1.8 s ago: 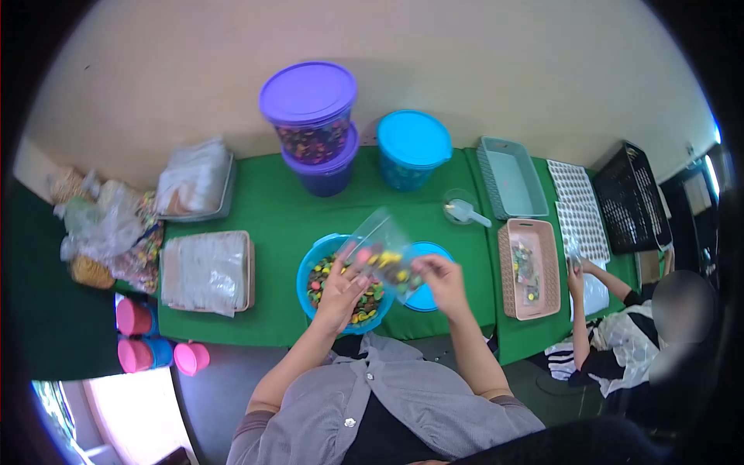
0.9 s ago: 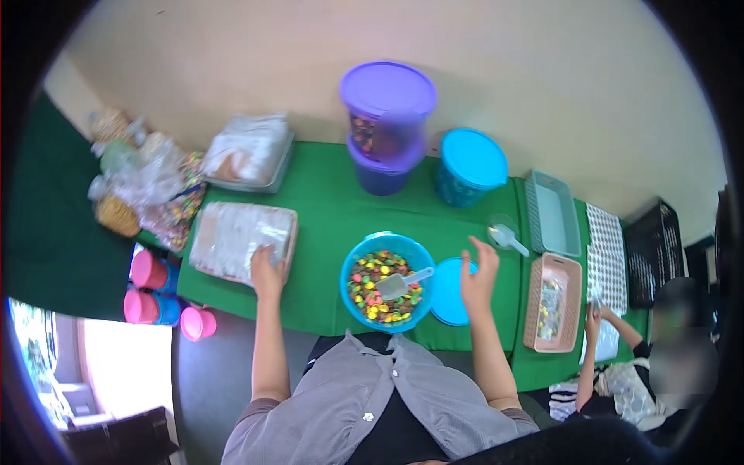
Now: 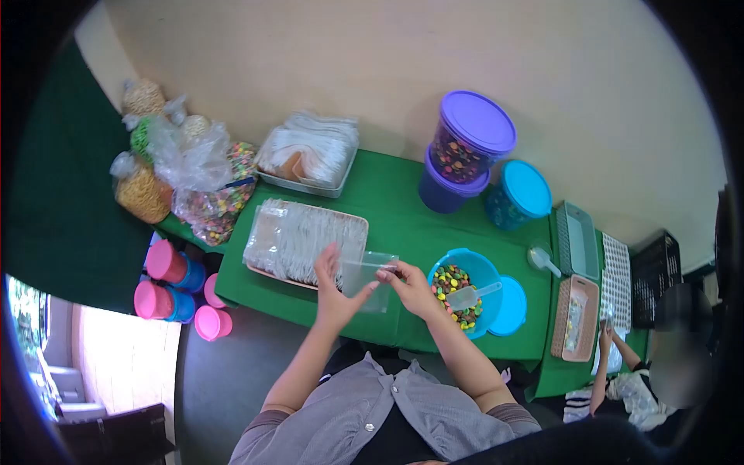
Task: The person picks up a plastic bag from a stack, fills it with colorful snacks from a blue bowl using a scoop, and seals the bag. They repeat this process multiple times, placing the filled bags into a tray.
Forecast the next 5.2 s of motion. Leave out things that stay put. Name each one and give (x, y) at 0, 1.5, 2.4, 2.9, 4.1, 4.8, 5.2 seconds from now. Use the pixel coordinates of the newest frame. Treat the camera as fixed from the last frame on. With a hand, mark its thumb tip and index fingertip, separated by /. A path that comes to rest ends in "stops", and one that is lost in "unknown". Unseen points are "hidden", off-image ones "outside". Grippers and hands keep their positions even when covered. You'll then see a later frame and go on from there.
clear zip bag: (366, 280) (424, 286) (426, 283) (422, 286) (475, 271) (477, 288) (478, 276)
clear plastic scoop: (470, 296) (470, 296) (447, 280) (453, 281) (522, 279) (508, 281) (531, 274)
left hand: (357, 268)/(332, 246) (438, 286)/(418, 269) (443, 282)/(439, 272) (441, 286)/(437, 276) (491, 276)/(485, 252) (486, 304)/(488, 275) (484, 288)/(485, 252)
right hand: (383, 272)/(380, 270) (458, 302)/(460, 271) (460, 296)/(465, 296) (463, 278)/(464, 277) (556, 275)/(547, 274) (533, 269)/(530, 271) (552, 269)/(550, 267)

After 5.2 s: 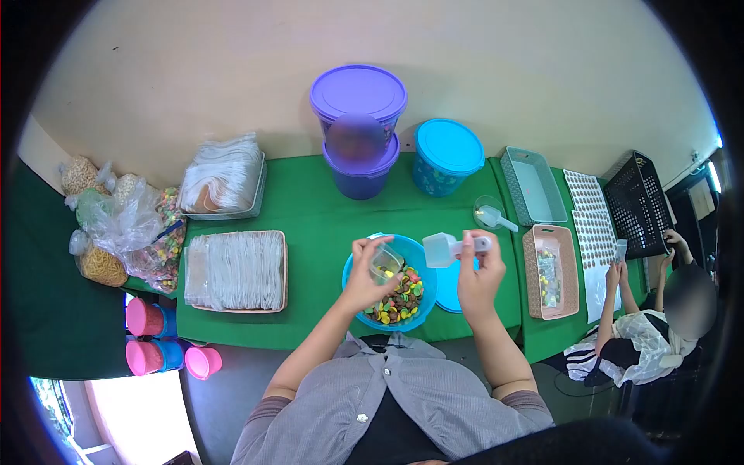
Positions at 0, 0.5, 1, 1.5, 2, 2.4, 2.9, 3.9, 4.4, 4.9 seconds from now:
clear zip bag: (386, 266) (378, 273) (396, 296) (397, 279) (421, 314) (454, 302) (550, 274) hidden hidden hidden
clear zip bag: hidden hidden hidden hidden hidden hidden hidden (278, 297) (265, 284) (319, 299)
clear plastic scoop: (449, 249) (409, 293) stops
left hand: (399, 276)/(386, 237) (367, 256)/(369, 246) (388, 277)/(390, 274) (385, 291)/(383, 263) (411, 308)/(424, 300) (430, 282)/(435, 266) (348, 263)/(357, 248) (286, 303)/(266, 283) (259, 293)/(237, 270) (320, 295)/(308, 281)
right hand: (467, 240)/(466, 237) (415, 271)/(419, 265) (403, 277)/(401, 273) (419, 286)/(416, 268) (436, 300)/(427, 294) (466, 333)/(463, 308) (545, 292)/(552, 290) (272, 269)/(277, 271) (278, 284)/(283, 284) (362, 283)/(362, 271)

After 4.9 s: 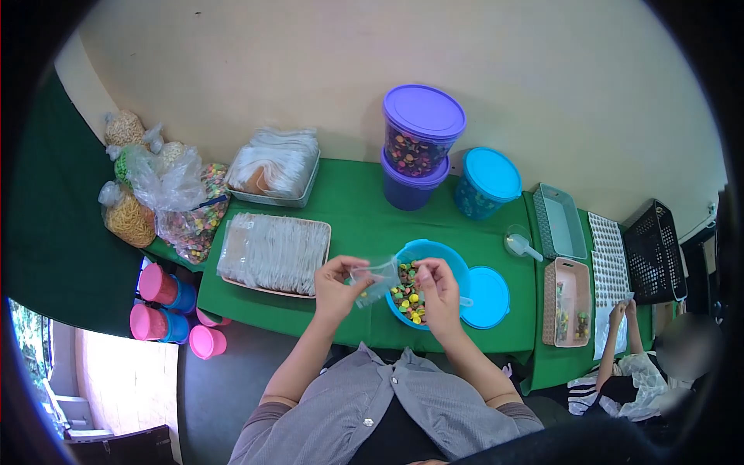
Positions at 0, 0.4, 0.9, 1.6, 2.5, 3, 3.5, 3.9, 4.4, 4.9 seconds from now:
clear zip bag: (374, 281) (397, 293) (392, 284) (360, 262) (380, 266) (386, 274) (373, 238) (368, 235) stops
clear plastic scoop: (462, 300) (462, 300) (462, 300) (439, 292) (443, 300) (442, 313) (423, 256) (417, 269) (408, 272) (403, 249)
blue bowl of colorful snacks: (427, 284) (427, 284) (427, 284) (427, 284) (427, 284) (427, 299) (415, 250) (412, 256) stops
left hand: (376, 277)/(366, 263) (412, 317)/(425, 266) (413, 292)/(404, 270) (365, 255)/(353, 239) (395, 269)/(382, 252) (396, 278)/(387, 263) (382, 242)/(374, 226) stops
right hand: (419, 270)/(419, 261) (410, 304)/(418, 271) (413, 304)/(429, 241) (445, 301)/(448, 283) (450, 293)/(452, 298) (449, 321)/(446, 310) (436, 264)/(428, 252) (427, 275)/(415, 266) (415, 277)/(411, 267) (418, 242)/(418, 241)

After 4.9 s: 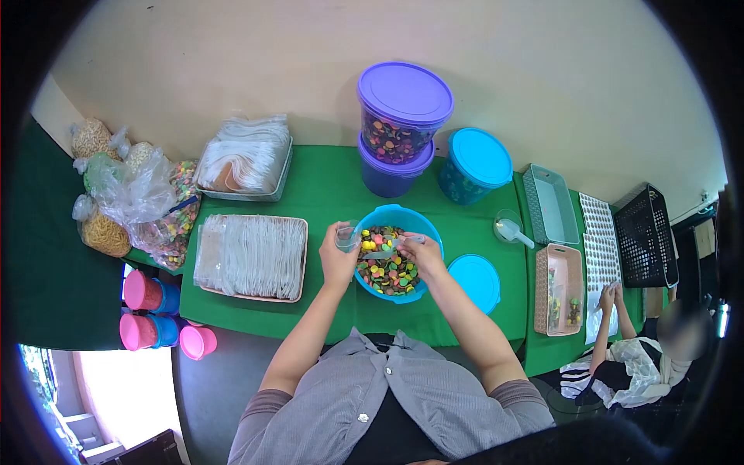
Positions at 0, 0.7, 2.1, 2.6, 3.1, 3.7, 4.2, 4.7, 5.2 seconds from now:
clear zip bag: (346, 237) (321, 241) (339, 237) (328, 242) (389, 255) (369, 253) (413, 290) (414, 314) (452, 274)
clear plastic scoop: (386, 246) (398, 244) (399, 236) (390, 247) (439, 225) (399, 252) hidden hidden hidden
left hand: (359, 241)/(348, 226) (335, 226)/(313, 212) (344, 229)/(316, 196) (332, 241)/(322, 210) (395, 273)/(384, 238) (349, 231)/(359, 216) (403, 266)/(404, 262) (399, 274)/(409, 270) (398, 255)/(404, 244)
right hand: (402, 237)/(402, 235) (431, 238)/(427, 238) (421, 225)/(417, 224) (413, 237)/(406, 235) (486, 216)/(480, 209) (422, 252)/(421, 248) (414, 263)/(408, 258) (434, 277)/(423, 280) (443, 292)/(450, 265)

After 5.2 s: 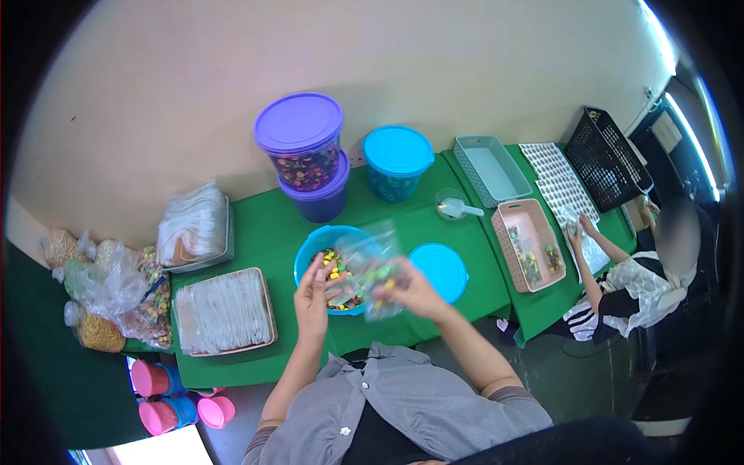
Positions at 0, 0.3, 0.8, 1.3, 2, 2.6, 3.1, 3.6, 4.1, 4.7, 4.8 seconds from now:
clear zip bag: (377, 272) (524, 240) (524, 255) stops
clear zip bag: hidden hidden hidden hidden (247, 286) (320, 261) (307, 296) (297, 298) (323, 312) (309, 320) (299, 320)
clear zip bag: hidden hidden hidden hidden hidden (229, 306) (230, 324) stops
left hand: (318, 272)/(327, 260) (263, 280)/(268, 272) (257, 308)/(241, 303) (258, 309)/(247, 304) (230, 294)/(229, 299) (227, 308)/(215, 310) (309, 287)/(274, 254) (323, 312)/(316, 300) (333, 318)/(325, 294) (312, 324)/(287, 298) (297, 327)/(270, 295)
right hand: (380, 291)/(382, 264) (532, 238)/(537, 231) (493, 236)/(499, 229) (323, 274)/(316, 258) (322, 277)/(320, 265) (333, 256)/(328, 263) (325, 294)/(323, 294) (334, 303)/(331, 279) (343, 312)/(353, 311) (322, 344)/(304, 294) (316, 331)/(309, 284)

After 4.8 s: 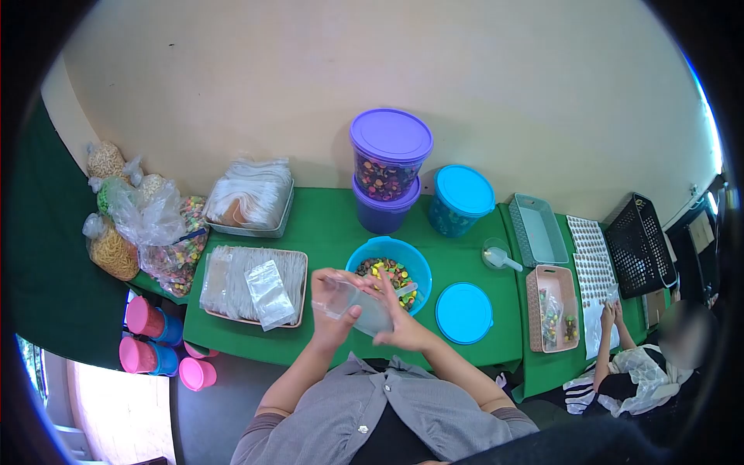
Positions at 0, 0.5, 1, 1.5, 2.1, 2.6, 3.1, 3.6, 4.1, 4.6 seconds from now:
clear zip bag: (358, 307) (360, 309) (329, 295) (332, 279) (338, 275) (339, 277) (338, 277) (332, 272) (340, 253) (394, 265)
clear plastic scoop: (402, 291) (402, 291) (383, 296) (382, 252) (376, 274) (374, 287) (372, 281) (373, 276) (406, 264) (441, 249)
left hand: (363, 310)/(341, 275) (372, 309)/(344, 283) (349, 289)/(332, 282) (349, 277)/(337, 269) (353, 274)/(343, 263) (349, 279)/(342, 266) (350, 278)/(341, 266) (342, 273)/(330, 261) (360, 251)/(342, 237) (409, 273)/(395, 253)
right hand: (365, 323)/(373, 279) (380, 290)/(367, 301) (398, 293)/(395, 284) (401, 264)/(399, 257) (395, 278)/(391, 273) (387, 294)/(390, 298) (388, 266)/(385, 272) (403, 261)/(392, 269) (443, 252)/(431, 258) (478, 241)/(466, 244)

